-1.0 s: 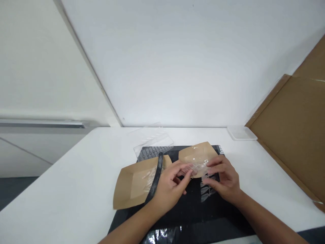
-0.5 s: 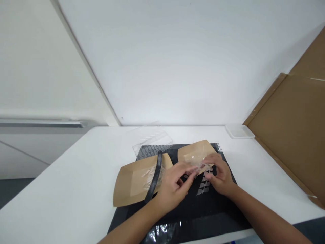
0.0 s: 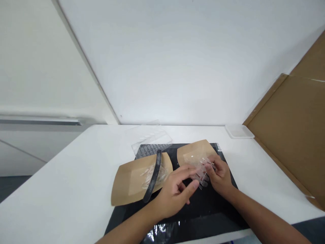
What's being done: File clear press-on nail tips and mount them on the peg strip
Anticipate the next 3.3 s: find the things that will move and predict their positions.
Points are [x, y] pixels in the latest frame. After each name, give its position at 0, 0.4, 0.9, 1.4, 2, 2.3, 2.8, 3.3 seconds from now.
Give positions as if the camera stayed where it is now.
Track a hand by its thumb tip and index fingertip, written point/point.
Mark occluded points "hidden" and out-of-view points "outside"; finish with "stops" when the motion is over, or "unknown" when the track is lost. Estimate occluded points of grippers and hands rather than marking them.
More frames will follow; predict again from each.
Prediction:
clear plastic strip of nail tips: [203, 172] [203, 171] [204, 171] [201, 170] [202, 168] [203, 167] stops
left hand: [196, 180]/[203, 170] [200, 184]/[202, 175] [199, 180]/[204, 175] [199, 179]/[199, 176] [202, 179]/[202, 177] [200, 175]/[200, 173] [199, 177]/[199, 174] [197, 173]/[197, 171]
right hand: [206, 164]/[205, 167] [208, 163]/[206, 167] [213, 165]/[205, 160] [208, 165]/[205, 158] [207, 164]/[207, 156] [207, 163]/[208, 156] stops

